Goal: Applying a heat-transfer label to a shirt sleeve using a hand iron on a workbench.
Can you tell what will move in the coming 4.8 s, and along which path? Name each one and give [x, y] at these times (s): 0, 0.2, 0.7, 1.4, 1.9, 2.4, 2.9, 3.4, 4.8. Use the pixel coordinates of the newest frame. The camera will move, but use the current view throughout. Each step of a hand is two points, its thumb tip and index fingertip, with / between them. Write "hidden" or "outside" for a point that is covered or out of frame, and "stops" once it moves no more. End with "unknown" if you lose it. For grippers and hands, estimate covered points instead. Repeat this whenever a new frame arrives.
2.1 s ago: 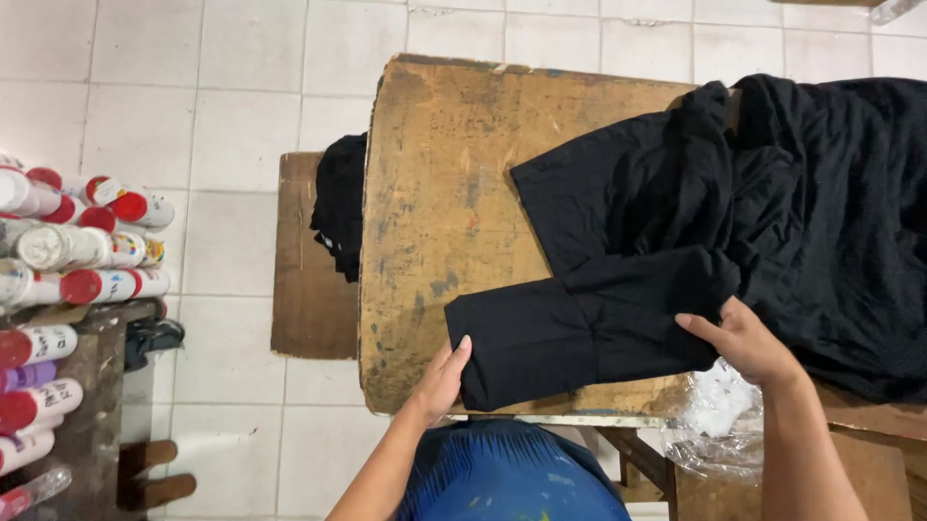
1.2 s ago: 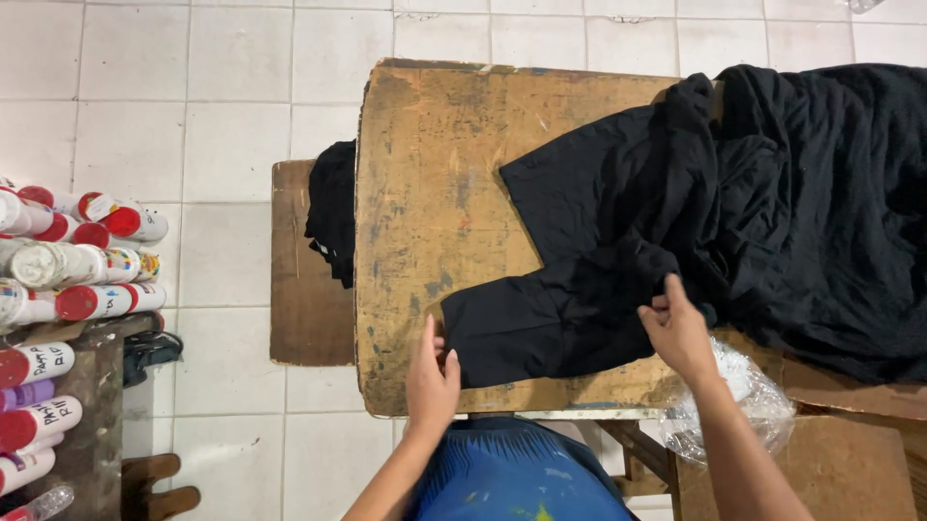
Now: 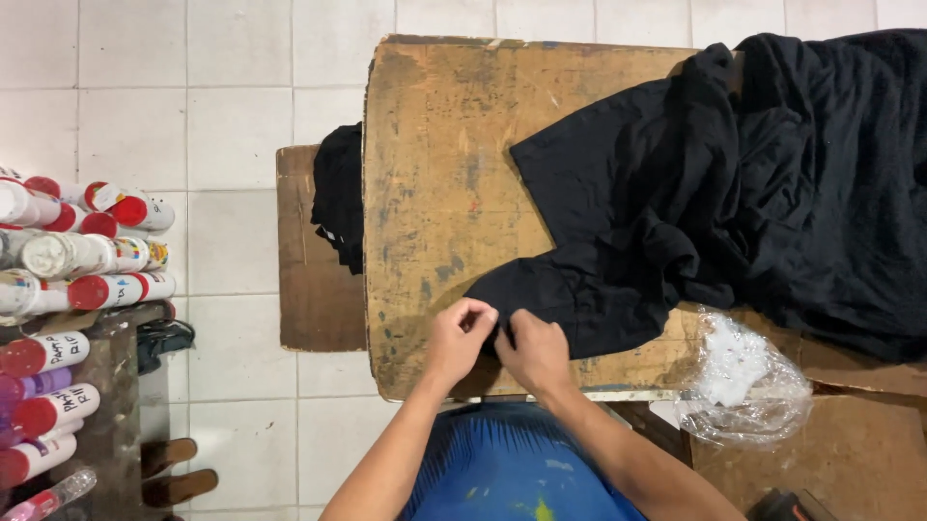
left hand: [496, 315]/[495, 313] [462, 317]/[467, 314] [471, 347]/[463, 336] [480, 346]/[476, 331] [461, 355]/[461, 337] [458, 352]/[460, 331] [485, 348]/[487, 320] [487, 349]/[490, 316] [471, 355]/[463, 374]
right hand: [499, 336]/[516, 340] [519, 343]/[529, 339] [559, 332]/[561, 296] [589, 330]/[595, 287] [595, 329]/[599, 288] [596, 330]/[597, 290] [595, 330]/[595, 292] [511, 358]/[508, 310] [497, 371]/[493, 323]

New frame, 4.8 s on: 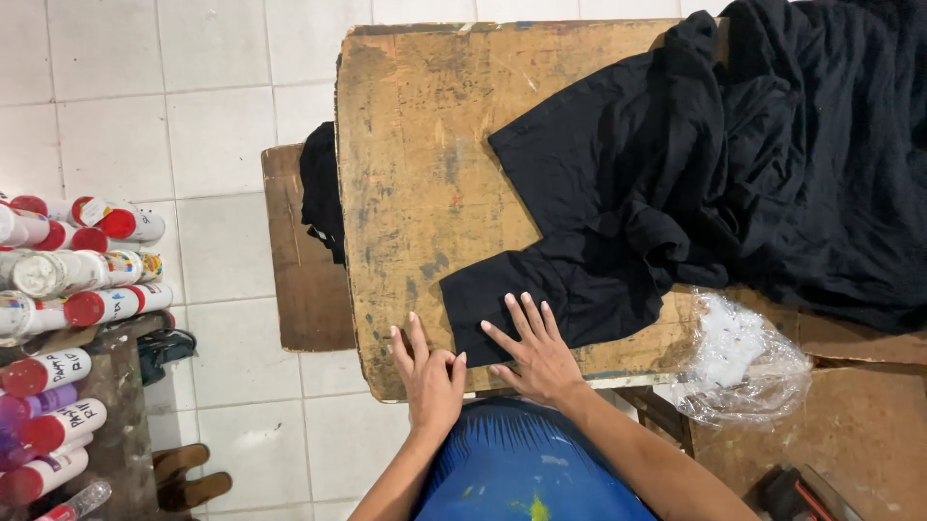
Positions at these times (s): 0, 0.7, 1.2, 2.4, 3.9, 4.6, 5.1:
left hand: [462, 354]/[455, 374] [485, 341]/[499, 307] [471, 330]/[478, 295] [492, 347]/[494, 305] [449, 372]/[432, 330] [545, 352]/[521, 302] [543, 353]/[520, 302]
right hand: [489, 368]/[482, 321] [511, 370]/[513, 356] [493, 389]/[485, 337] [496, 354]/[491, 308] [733, 431]/[734, 421] [717, 366]/[720, 360] [701, 351]/[705, 356]

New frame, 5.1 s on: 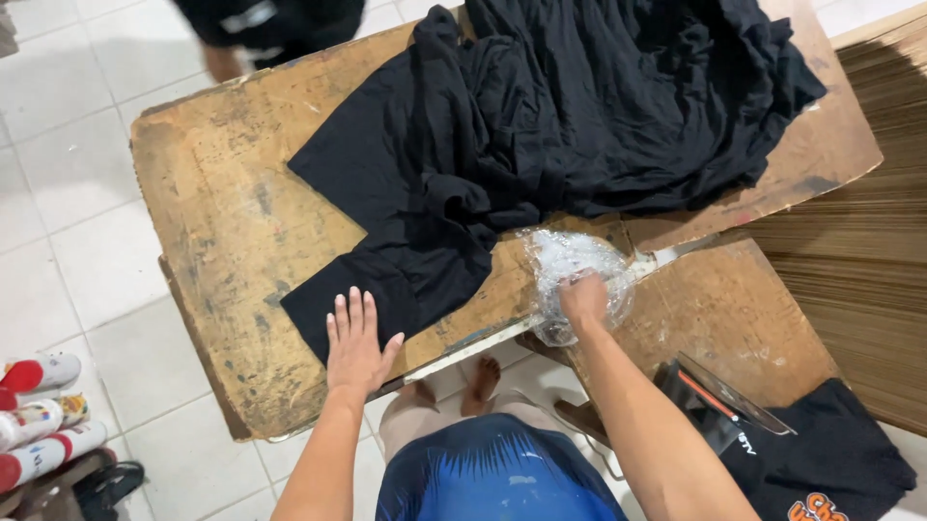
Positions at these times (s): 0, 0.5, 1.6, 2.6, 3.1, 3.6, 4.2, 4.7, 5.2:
small heat-transfer label: hidden hidden [581, 276] [451, 317] [355, 335] [329, 320] stops
left hand: [403, 336]/[368, 298] [397, 341]/[367, 297] [390, 346]/[363, 297] [382, 366]/[375, 329] [339, 376]/[342, 374] [319, 403]/[325, 402] [337, 387]/[319, 356] [362, 376]/[330, 334] [355, 359]/[316, 318]
right hand: [562, 286]/[571, 289] [567, 284]/[572, 286] [582, 293]/[577, 302] [454, 335]/[458, 330] [362, 345]/[363, 345] [345, 319]/[350, 308] [346, 328]/[334, 308] stops

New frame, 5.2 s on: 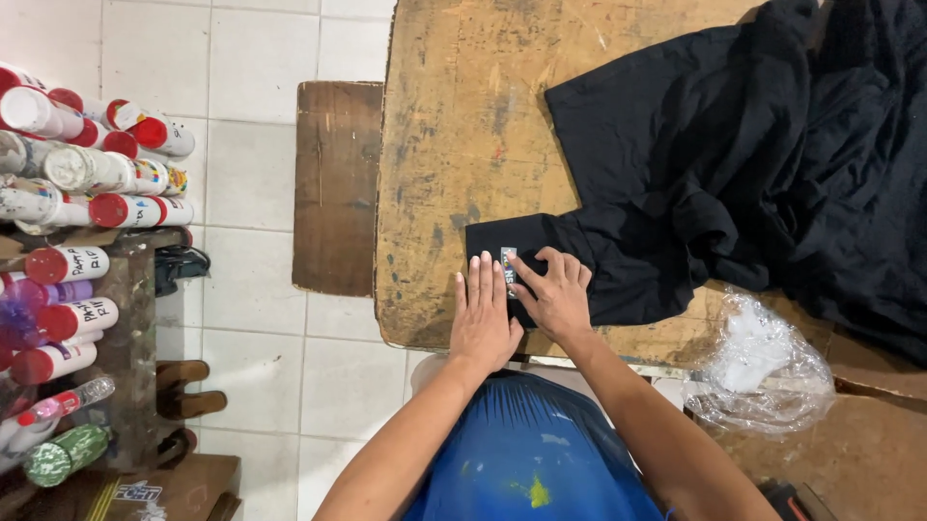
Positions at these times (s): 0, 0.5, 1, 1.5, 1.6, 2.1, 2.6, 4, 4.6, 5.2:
left hand: [515, 325]/[498, 266] [515, 322]/[496, 264] [515, 323]/[496, 265] [517, 323]/[497, 265] [518, 323]/[498, 265] [452, 337]/[433, 296] [488, 347]/[490, 308] [497, 314]/[511, 279] [485, 303]/[505, 262] [482, 302]/[509, 270]
right hand: [513, 287]/[514, 260] [513, 286]/[513, 259] [511, 287]/[510, 261] [511, 286]/[510, 258] [511, 285]/[509, 259] [511, 287]/[511, 261] [512, 286]/[512, 261] [516, 318]/[516, 289] stops

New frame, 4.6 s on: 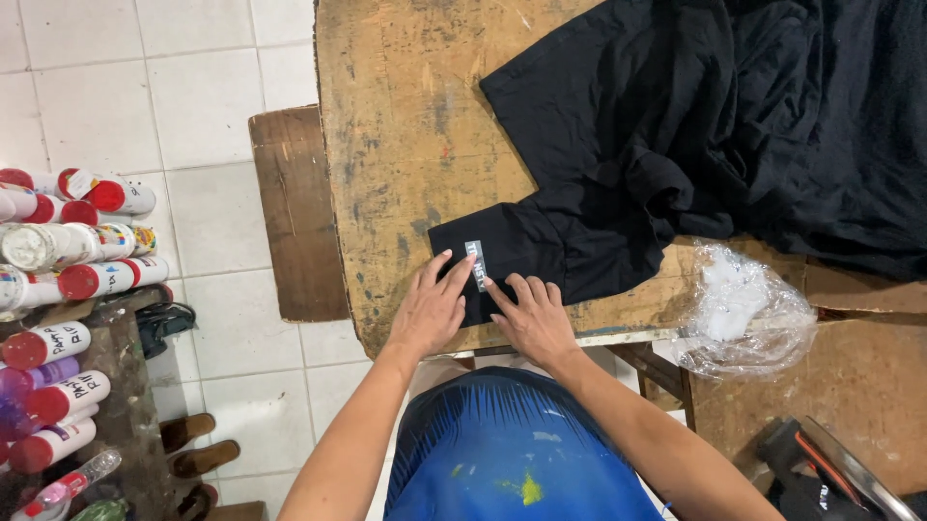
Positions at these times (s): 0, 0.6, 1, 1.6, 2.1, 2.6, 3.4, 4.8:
electric hand iron: [820, 469] [820, 469] [820, 469] [820, 469] [820, 469] [820, 469] [820, 469] [846, 478]
left hand: [460, 302]/[471, 258] [457, 302]/[476, 264] [461, 306]/[478, 278] [460, 305]/[477, 278] [380, 338]/[371, 307] [402, 341]/[393, 308] [461, 307]/[477, 278] [462, 310]/[478, 278]
right hand: [493, 314]/[489, 283] [493, 315]/[490, 285] [492, 315]/[488, 285] [484, 277]/[479, 253] [485, 281]/[481, 256] [484, 282]/[483, 257] [484, 282]/[479, 254] [843, 490]/[867, 503]

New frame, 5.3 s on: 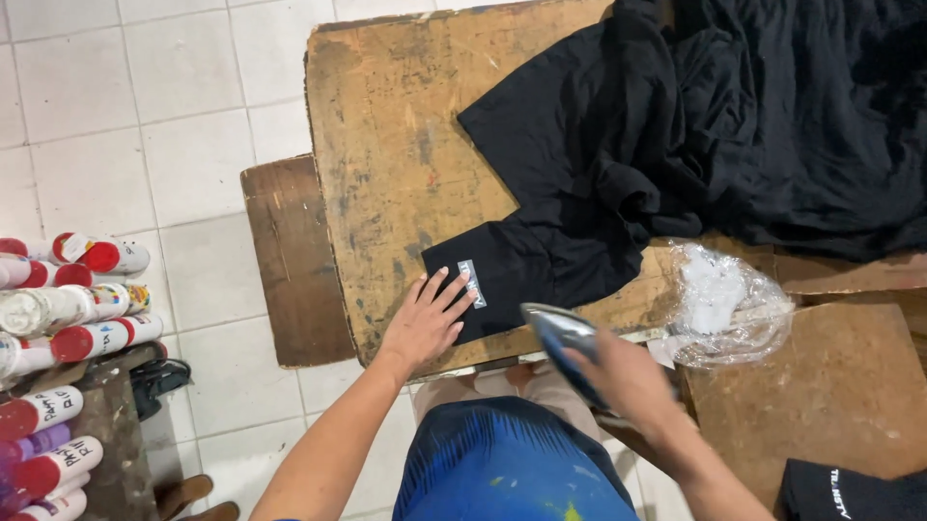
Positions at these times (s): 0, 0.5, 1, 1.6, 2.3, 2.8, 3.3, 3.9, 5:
electric hand iron: [587, 362] [527, 334] [520, 327] [499, 323] [496, 319] [479, 302] [473, 288] [476, 296] [511, 324]
left hand: [460, 327]/[476, 294] [459, 326]/[473, 292] [460, 324]/[468, 285] [455, 322]/[461, 273] [453, 313]/[460, 272] [445, 303]/[448, 267] [445, 316]/[432, 279] stops
right hand: [559, 352]/[592, 359] [514, 341]/[544, 340] [508, 339]/[536, 338] [500, 328]/[529, 335] [495, 326]/[522, 327] [487, 303]/[515, 310] [485, 304]/[512, 307] [486, 303]/[514, 307] [503, 331]/[531, 333]

